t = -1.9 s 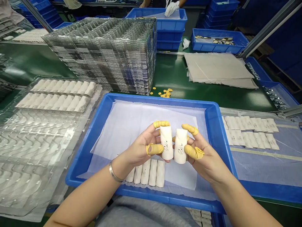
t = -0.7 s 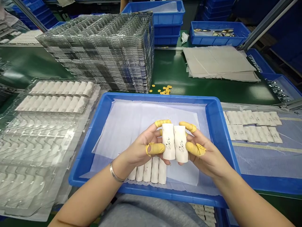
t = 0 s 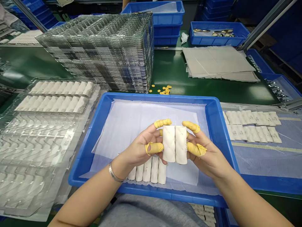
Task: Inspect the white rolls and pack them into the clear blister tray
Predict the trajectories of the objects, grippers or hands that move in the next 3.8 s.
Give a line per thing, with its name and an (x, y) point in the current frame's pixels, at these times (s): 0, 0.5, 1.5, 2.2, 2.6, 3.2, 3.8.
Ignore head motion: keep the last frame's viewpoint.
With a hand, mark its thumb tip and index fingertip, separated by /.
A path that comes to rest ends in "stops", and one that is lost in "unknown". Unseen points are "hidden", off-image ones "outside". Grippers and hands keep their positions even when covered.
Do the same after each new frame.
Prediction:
white roll with black print: (169, 144) (169, 144) (168, 143) (168, 143) (167, 144) (161, 145) (160, 145)
white roll with black print: (181, 145) (179, 145) (177, 143) (179, 144) (180, 146) (176, 145) (172, 144)
left hand: (166, 147)/(172, 123) (166, 148)/(170, 121) (164, 146)/(170, 123) (165, 143)/(168, 121) (165, 143)/(169, 124) (176, 157)/(168, 131) (177, 157)/(168, 131)
right hand: (187, 142)/(182, 123) (186, 147)/(180, 124) (186, 144)/(182, 123) (187, 144)/(185, 123) (186, 147)/(186, 126) (179, 155)/(182, 132) (177, 156)/(177, 131)

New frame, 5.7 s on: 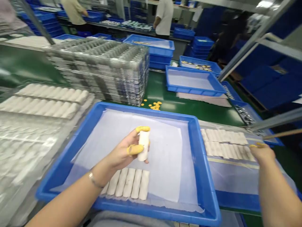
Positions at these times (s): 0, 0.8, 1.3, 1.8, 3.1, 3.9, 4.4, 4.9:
white roll with black print: (143, 145) (132, 145) (139, 152) (143, 151) (144, 152) (146, 151) (145, 151) (139, 147)
white roll with black print: (251, 153) (227, 150) stops
white roll with black print: (144, 185) (141, 181) (148, 149) (147, 151) (150, 152) (150, 151) (149, 150) (147, 152)
left hand: (144, 148)/(149, 131) (131, 155)/(140, 126) (139, 164)/(149, 134) (143, 159)/(150, 135) (143, 157)/(152, 134) (143, 154)/(151, 132) (143, 155)/(150, 133) (137, 154)/(144, 130)
right hand: (243, 130)/(241, 129) (146, 181)/(150, 177) (155, 153)/(159, 131) (154, 157)/(155, 136) (160, 152)/(157, 136) (160, 151)/(159, 134) (160, 152)/(158, 134) (159, 157)/(158, 137)

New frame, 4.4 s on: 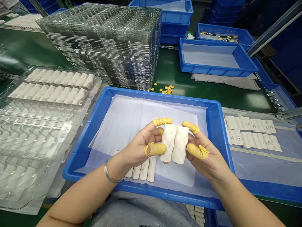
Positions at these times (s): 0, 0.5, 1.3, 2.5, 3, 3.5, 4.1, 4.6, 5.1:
white roll with black print: (168, 143) (162, 139) (170, 145) (169, 141) (170, 146) (172, 144) (170, 147) (155, 127) (167, 134)
white roll with black print: (180, 144) (181, 148) (182, 145) (181, 144) (183, 148) (188, 149) (186, 150) (198, 127) (181, 140)
left hand: (168, 148)/(171, 122) (162, 147)/(166, 118) (168, 145)/(172, 124) (168, 146)/(171, 121) (168, 157)/(175, 126) (169, 150)/(180, 134) (167, 148)/(181, 142) (158, 134)/(147, 126) (173, 141)/(170, 146)
right hand: (188, 144)/(183, 123) (188, 150)/(184, 127) (189, 144)/(185, 124) (191, 144)/(186, 122) (185, 150)/(186, 129) (181, 151)/(184, 139) (179, 153)/(182, 140) (199, 135)/(207, 130) (168, 156)/(175, 135)

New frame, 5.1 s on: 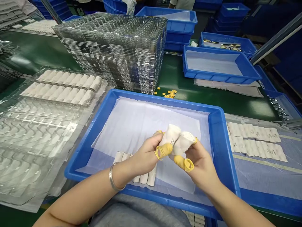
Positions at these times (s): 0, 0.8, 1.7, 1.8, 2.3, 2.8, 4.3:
white roll with black print: (170, 137) (172, 146) stops
white roll with black print: (184, 144) (183, 149) (184, 147) (184, 147) (184, 147) (185, 148) (184, 150)
left hand: (176, 145)/(173, 150) (174, 156)/(174, 128) (175, 155)/(175, 129) (173, 151)/(174, 126) (173, 156)/(177, 128) (170, 148)/(176, 125) (171, 152)/(178, 128)
right hand: (170, 159)/(178, 139) (185, 155)/(190, 128) (187, 152)/(192, 128) (189, 151)/(192, 128) (187, 154)/(192, 129) (194, 152)/(195, 128) (188, 154)/(190, 130)

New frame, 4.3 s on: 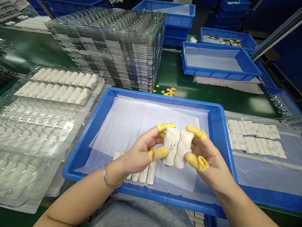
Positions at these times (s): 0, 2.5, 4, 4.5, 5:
white roll with black print: (171, 146) outside (6, 106) stops
white roll with black print: (183, 149) outside outside outside (15, 107)
left hand: (169, 151)/(176, 127) (8, 90)/(2, 88) (96, 88)/(87, 97) (8, 97)/outside (112, 97)/(124, 92)

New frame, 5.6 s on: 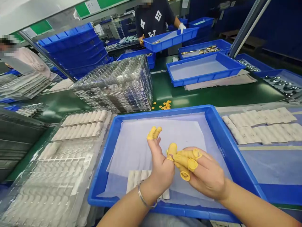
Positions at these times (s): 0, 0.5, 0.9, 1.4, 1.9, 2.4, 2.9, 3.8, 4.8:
left hand: (171, 144)/(157, 129) (171, 148)/(160, 132) (187, 161)/(172, 132) (185, 157)/(166, 132) (164, 137)/(175, 136) (168, 140)/(194, 151) (176, 147)/(194, 148) (171, 145)/(163, 135) (134, 169)/(135, 163)
right hand: (184, 164)/(172, 159) (181, 158)/(182, 168) (180, 163)/(190, 165) (185, 167)/(192, 170) (178, 154)/(176, 156) (180, 157)/(171, 157) (182, 160)/(180, 166) (178, 165)/(165, 157) (172, 170)/(167, 167)

